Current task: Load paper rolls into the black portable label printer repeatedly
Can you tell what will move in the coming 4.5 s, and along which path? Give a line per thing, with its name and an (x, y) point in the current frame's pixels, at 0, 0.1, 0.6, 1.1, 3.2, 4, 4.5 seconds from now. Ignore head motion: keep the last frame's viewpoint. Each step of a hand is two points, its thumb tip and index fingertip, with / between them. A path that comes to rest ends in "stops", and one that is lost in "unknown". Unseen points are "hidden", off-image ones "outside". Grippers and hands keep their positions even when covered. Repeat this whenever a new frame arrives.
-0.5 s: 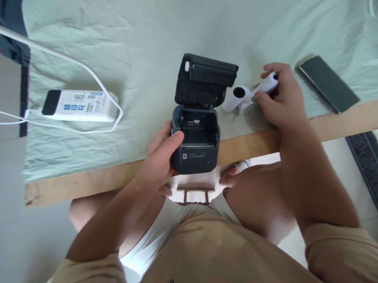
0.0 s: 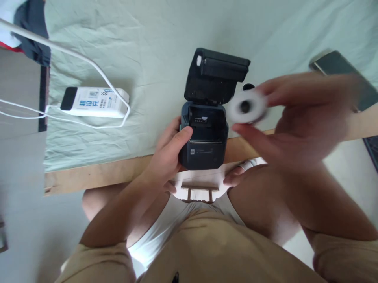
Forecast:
white paper roll with narrow core: (247, 107) (217, 117) (208, 116) (205, 132) hidden hidden hidden
left hand: (195, 120)/(197, 122) (193, 120)/(198, 121) (191, 122)/(197, 119) (192, 124)/(197, 123) (203, 134)/(203, 121) (204, 133)/(209, 124) (203, 131)/(215, 128)
right hand: (235, 113)/(240, 96) (215, 123)/(220, 120) (211, 120)/(219, 124) (208, 149)/(219, 153) (219, 142)/(212, 109) (225, 141)/(215, 104) (221, 133)/(213, 98)

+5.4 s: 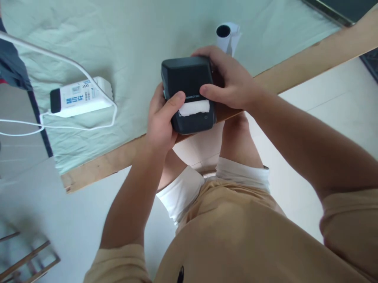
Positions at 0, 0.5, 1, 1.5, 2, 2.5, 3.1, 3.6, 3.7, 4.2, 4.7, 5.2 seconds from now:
black portable label printer: (188, 94) (183, 97) (187, 93) (182, 95) (187, 94) (188, 94) (188, 95) (189, 94) (189, 96) (188, 89) (189, 92) (187, 87)
white paper roll with narrow core: hidden hidden hidden hidden hidden hidden hidden hidden hidden (190, 89) (193, 87) (289, 12)
left hand: (181, 82)/(183, 84) (178, 89)/(176, 83) (174, 83)/(181, 82) (149, 80)/(166, 84) (151, 78)/(168, 95) (158, 83)/(174, 88) (156, 78)/(172, 90) (158, 77)/(175, 90) (157, 76)/(175, 92) (157, 77)/(177, 82) (169, 80)/(182, 88) (169, 78)/(179, 83)
right hand: (194, 91)/(187, 62) (207, 80)/(208, 67) (211, 88)/(207, 71) (210, 67)/(213, 57) (212, 71)/(218, 58) (218, 75)/(221, 60) (211, 73)/(216, 62) (208, 105)/(208, 60) (206, 112)/(206, 60) (211, 31)/(233, 31) (205, 94)/(191, 71) (255, 40)/(271, 24)

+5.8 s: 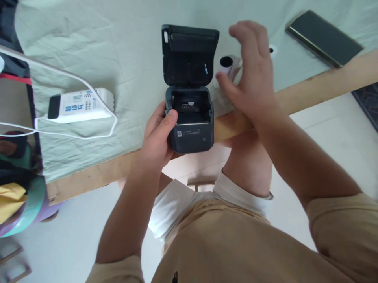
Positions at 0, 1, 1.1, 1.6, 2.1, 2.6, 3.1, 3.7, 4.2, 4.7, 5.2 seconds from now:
black portable label printer: (190, 112) (191, 114) (191, 115) (189, 111) (189, 118) (191, 120) (193, 120) (188, 120) (188, 119) (190, 121) (190, 122)
white paper roll with wide black core: (224, 69) (187, 106) (189, 109) (192, 114) hidden hidden hidden hidden hidden hidden hidden
left hand: (174, 104)/(183, 106) (176, 104)/(184, 105) (176, 104)/(184, 107) (193, 122)/(183, 105) (182, 115)/(183, 101) (186, 116)/(185, 104) (188, 119)/(184, 105) (175, 120)/(179, 105) (179, 122)/(180, 104) (184, 119)/(186, 108) (182, 117)/(185, 111)
right hand: (223, 79)/(225, 38) (199, 107)/(196, 109) (199, 105)/(196, 113) (218, 96)/(221, 59) (201, 107)/(198, 82) (208, 95)/(199, 88) (220, 88)/(211, 99) (202, 107)/(199, 95) (205, 106)/(198, 97) stops

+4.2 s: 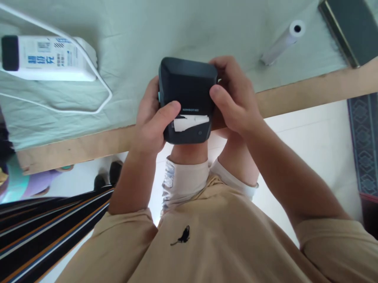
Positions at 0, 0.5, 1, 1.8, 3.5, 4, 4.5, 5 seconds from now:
white paper roll with wide black core: hidden hidden hidden hidden (192, 93) (212, 71) (238, 71) (229, 70)
left hand: (177, 102)/(180, 79) (184, 99)/(187, 86) (181, 97)/(185, 89) (182, 95)/(182, 87) (158, 77)/(175, 80) (160, 78)/(175, 91) (158, 78)/(176, 84) (159, 80)/(175, 86)
right hand: (210, 87)/(202, 76) (210, 85)/(204, 74) (209, 86)/(205, 77) (211, 87)/(205, 74) (221, 44)/(225, 46) (214, 91)/(203, 69) (220, 81)/(230, 64) (266, 64)/(297, 18)

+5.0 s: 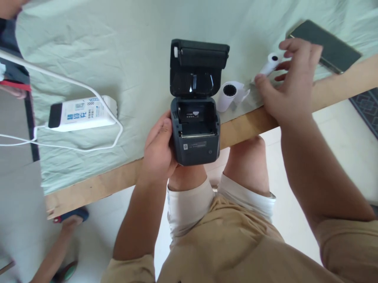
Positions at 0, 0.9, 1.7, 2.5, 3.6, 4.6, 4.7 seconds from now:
white paper roll with narrow core: (268, 67) (309, 67) (200, 113) (197, 125) hidden (198, 122) (198, 122)
left hand: (170, 115)/(183, 118) (166, 112)/(185, 118) (185, 119)/(191, 116) (199, 134)/(190, 118) (189, 119)/(190, 116) (171, 109)/(187, 118) (170, 109)/(185, 115)
right hand: (258, 84)/(274, 49) (288, 88)/(314, 54) (205, 114)/(201, 117) (202, 147)/(202, 147) (206, 123)/(237, 130) (235, 100)/(260, 104) (234, 86)/(264, 94)

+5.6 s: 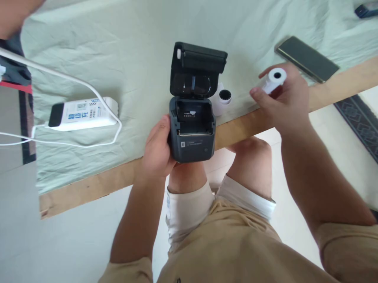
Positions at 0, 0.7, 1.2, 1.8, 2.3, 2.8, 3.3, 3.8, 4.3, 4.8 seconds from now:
black portable label printer: (193, 121) (192, 121) (192, 122) (192, 122) (193, 122) (192, 123) (193, 123) (194, 129) stops
white paper roll with narrow core: (270, 83) (252, 84) stops
white paper roll with wide black core: (222, 101) (225, 102) (223, 102) (224, 103) (228, 100) (190, 123) (194, 126) hidden hidden hidden
left hand: (166, 107)/(181, 118) (167, 109)/(181, 118) (167, 110)/(180, 117) (162, 110)/(180, 118) (186, 119)/(189, 118) (179, 116)/(187, 120) (199, 133)/(186, 115) (200, 138)/(185, 113) (189, 121)/(188, 116) (169, 111)/(186, 118)
right hand: (245, 93)/(254, 82) (220, 112)/(218, 88) (219, 111)/(217, 90) (217, 115)/(213, 92) (223, 114)/(232, 100) (203, 123)/(199, 130) (221, 131)/(218, 102) (221, 109)/(216, 86) (200, 127)/(196, 99) (200, 126)/(196, 99)

